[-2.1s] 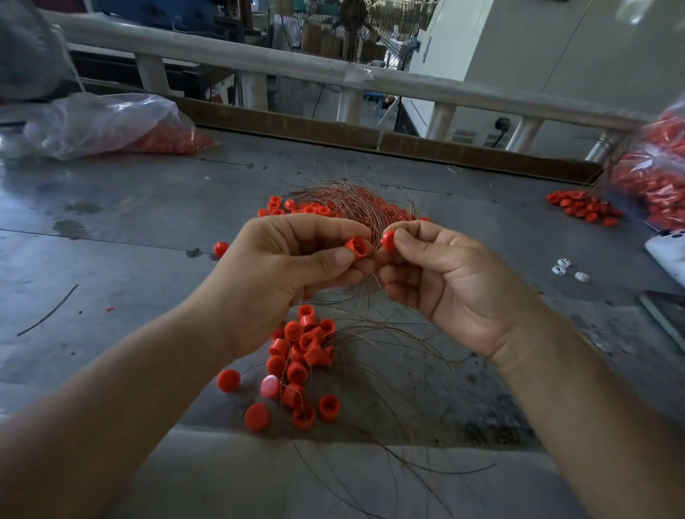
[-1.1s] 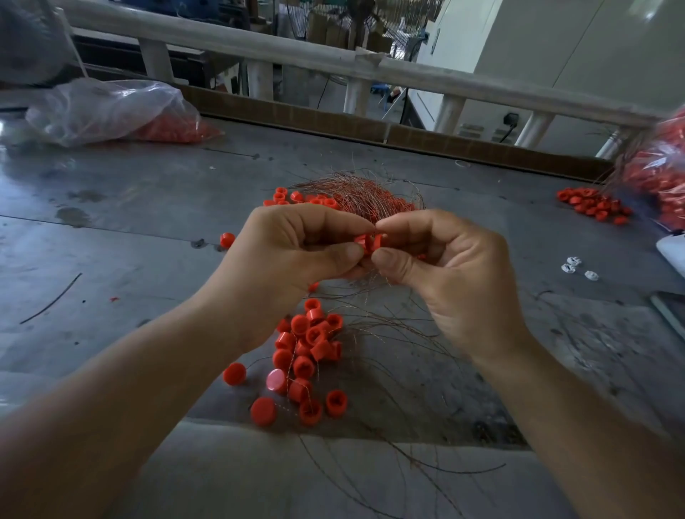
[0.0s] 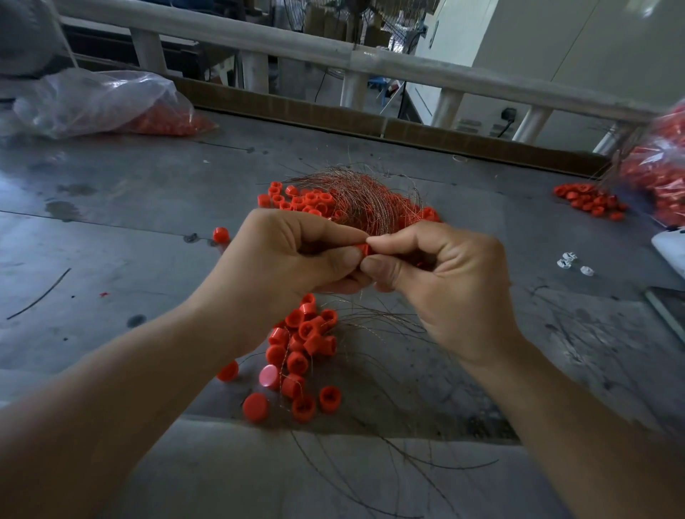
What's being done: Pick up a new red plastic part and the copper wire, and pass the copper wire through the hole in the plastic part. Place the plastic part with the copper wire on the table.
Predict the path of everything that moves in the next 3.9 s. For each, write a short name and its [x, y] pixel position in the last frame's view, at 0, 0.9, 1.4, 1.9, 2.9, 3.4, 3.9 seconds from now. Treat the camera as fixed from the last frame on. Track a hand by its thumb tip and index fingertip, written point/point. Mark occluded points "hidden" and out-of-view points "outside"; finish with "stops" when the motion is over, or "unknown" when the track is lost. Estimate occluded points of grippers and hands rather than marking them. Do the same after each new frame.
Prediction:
red plastic cap: [364, 250] [374, 259] [372, 267] [374, 263] hidden hidden hidden
left hand: [360, 268]/[382, 244] [374, 267]/[389, 234] [405, 308]/[414, 213] [411, 283]/[410, 198] [289, 260]/[329, 243] [290, 272]/[308, 261] [331, 331]/[349, 314]
right hand: [359, 259]/[361, 223] [350, 267]/[350, 253] [349, 276]/[356, 270] [347, 273]/[360, 274] [394, 261]/[393, 273] [418, 277]/[421, 288] [423, 319]/[436, 313]

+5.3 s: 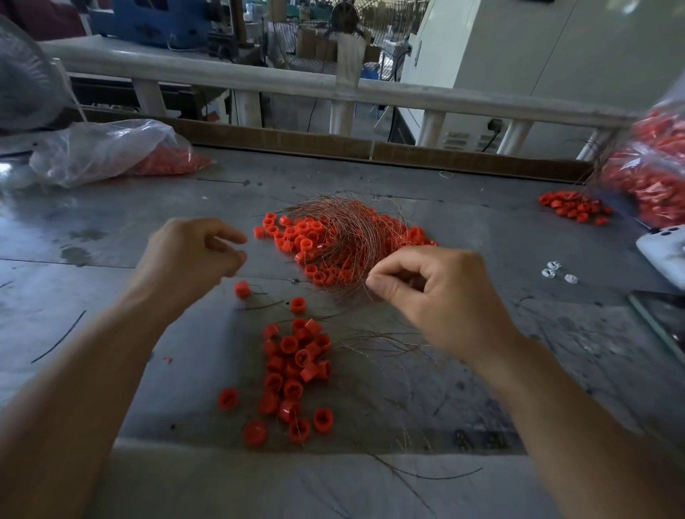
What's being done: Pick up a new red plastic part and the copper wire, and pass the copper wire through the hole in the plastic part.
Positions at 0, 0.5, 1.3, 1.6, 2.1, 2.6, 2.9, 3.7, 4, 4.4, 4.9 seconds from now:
red plastic cap: [243, 290] hidden hidden hidden hidden [331, 318] [303, 299] [344, 283] stops
thin copper wire: [337, 311] [385, 268] [396, 255] [387, 261] [379, 329] [373, 328] stops
left hand: [240, 252]/[245, 243] [341, 294]/[339, 287] [344, 300]/[352, 287] [345, 291]/[351, 288] [368, 308]/[382, 299] [376, 297]/[355, 322] [348, 299]/[324, 303] [340, 313]/[365, 269] [340, 311]/[363, 267] [347, 315]/[360, 271] [368, 311]/[356, 275]
right hand: [365, 275]/[364, 279] [430, 239]/[425, 241] [440, 226]/[442, 197] [430, 235]/[427, 221] [377, 255]/[377, 248] [357, 279]/[350, 271] [371, 288]/[361, 282] [387, 249]/[384, 253] [378, 253]/[382, 259] [379, 252]/[386, 260] [370, 262]/[384, 279]

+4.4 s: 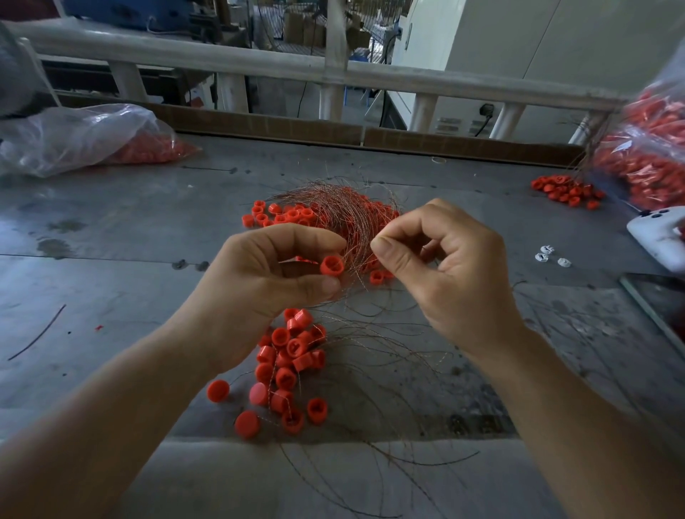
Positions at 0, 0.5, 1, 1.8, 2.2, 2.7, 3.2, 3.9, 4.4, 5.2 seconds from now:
red plastic cap: [332, 265] [331, 268] [335, 256] [345, 254] [343, 254] [344, 256] [347, 256] [346, 255] [351, 258] [352, 260]
left hand: [337, 300]/[350, 255] [359, 295]/[346, 258] [359, 307]/[354, 248] [346, 277]/[356, 237] [332, 281]/[356, 241] [332, 283]/[359, 243] [336, 279]/[363, 246] [353, 287]/[361, 251] [338, 282]/[365, 254] [338, 288]/[367, 255]
right hand: [370, 235]/[377, 243] [360, 245]/[375, 262] [366, 241]/[379, 259] [381, 230]/[393, 248] [379, 229]/[385, 246] [356, 249]/[359, 258] [365, 250]/[358, 256] [362, 252]/[361, 248] [364, 253]/[366, 257] [364, 251]/[367, 255]

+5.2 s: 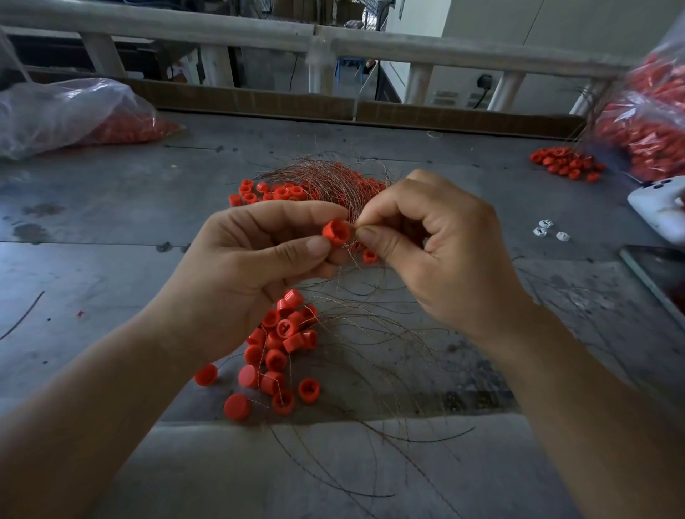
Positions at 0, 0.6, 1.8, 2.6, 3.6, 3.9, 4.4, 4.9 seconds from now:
red plastic cap: [336, 231] [334, 229] [328, 226] [336, 238] [335, 242] [326, 237] [328, 248] [335, 252]
small red plastic insert: hidden hidden hidden [415, 198] [366, 218] [340, 234] hidden hidden
left hand: [321, 261]/[353, 226] [321, 257]/[350, 222] [326, 244]/[345, 215] [323, 262]/[352, 228] [325, 262]/[353, 237] [320, 254]/[346, 223] [327, 266]/[344, 234] [329, 271]/[353, 241]
right hand: [352, 224]/[355, 229] [353, 228]/[353, 233] [415, 235]/[410, 235] [411, 198]/[412, 188] [369, 233]/[352, 216] [331, 249]/[325, 222] [331, 256]/[331, 223] [332, 258]/[332, 235]

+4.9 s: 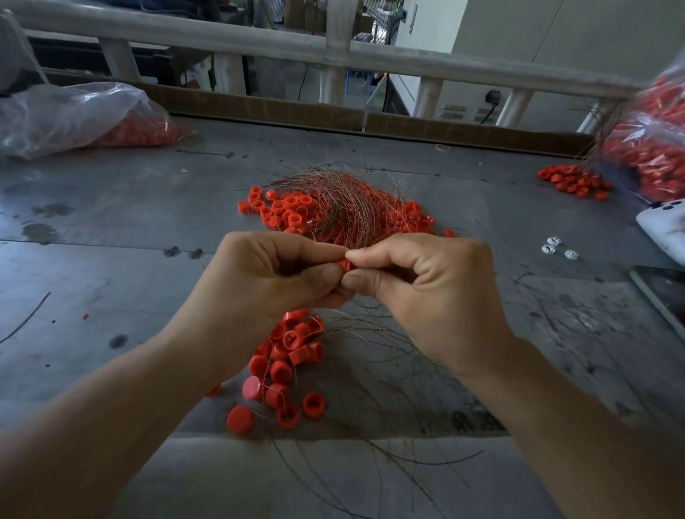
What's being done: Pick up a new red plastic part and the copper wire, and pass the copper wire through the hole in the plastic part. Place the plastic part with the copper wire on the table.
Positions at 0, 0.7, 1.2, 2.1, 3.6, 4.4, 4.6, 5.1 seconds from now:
red plastic cap: [346, 265] [351, 280] [353, 281] [324, 257] hidden hidden hidden hidden
thin copper wire: [360, 306] hidden hidden [350, 279] hidden hidden hidden hidden
thin copper wire: hidden hidden hidden hidden [345, 319] [346, 284] stops
left hand: [340, 285]/[364, 255] [353, 298]/[370, 240] [362, 303]/[380, 205] [328, 252]/[359, 200] [338, 331]/[346, 309] [232, 266]/[240, 249] [256, 280]/[265, 268] [260, 243]/[281, 185]
right hand: [342, 271]/[343, 248] [330, 289]/[319, 269] [331, 287]/[333, 288] [340, 275]/[339, 270] [345, 319]/[360, 320] [380, 253]/[388, 267] stops

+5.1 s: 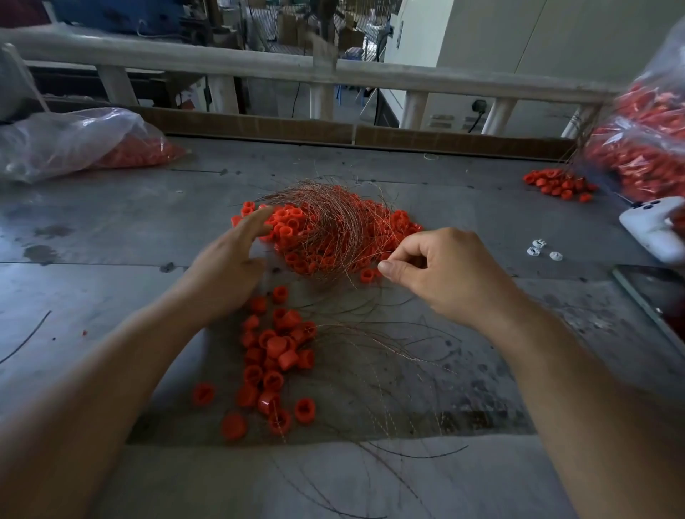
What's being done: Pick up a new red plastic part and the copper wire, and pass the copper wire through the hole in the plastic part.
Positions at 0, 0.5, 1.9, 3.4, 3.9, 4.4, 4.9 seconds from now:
red plastic cap: hidden hidden [282, 253] [330, 288] [328, 286] [342, 300] [343, 295]
thin copper wire: [340, 291] [339, 293] [332, 252] [344, 308] [343, 307] [355, 280] [356, 274]
left hand: [257, 258]/[275, 201] [271, 262]/[288, 232] [290, 265]/[297, 248] [334, 296]/[344, 280] [335, 293]/[345, 280] [342, 303]/[354, 291] [345, 298]/[357, 287]
right hand: [371, 259]/[383, 275] [373, 263]/[381, 275] [375, 243]/[363, 224] [349, 282]/[325, 265] [345, 276]/[330, 265] [366, 256]/[358, 235] [362, 247]/[357, 231]

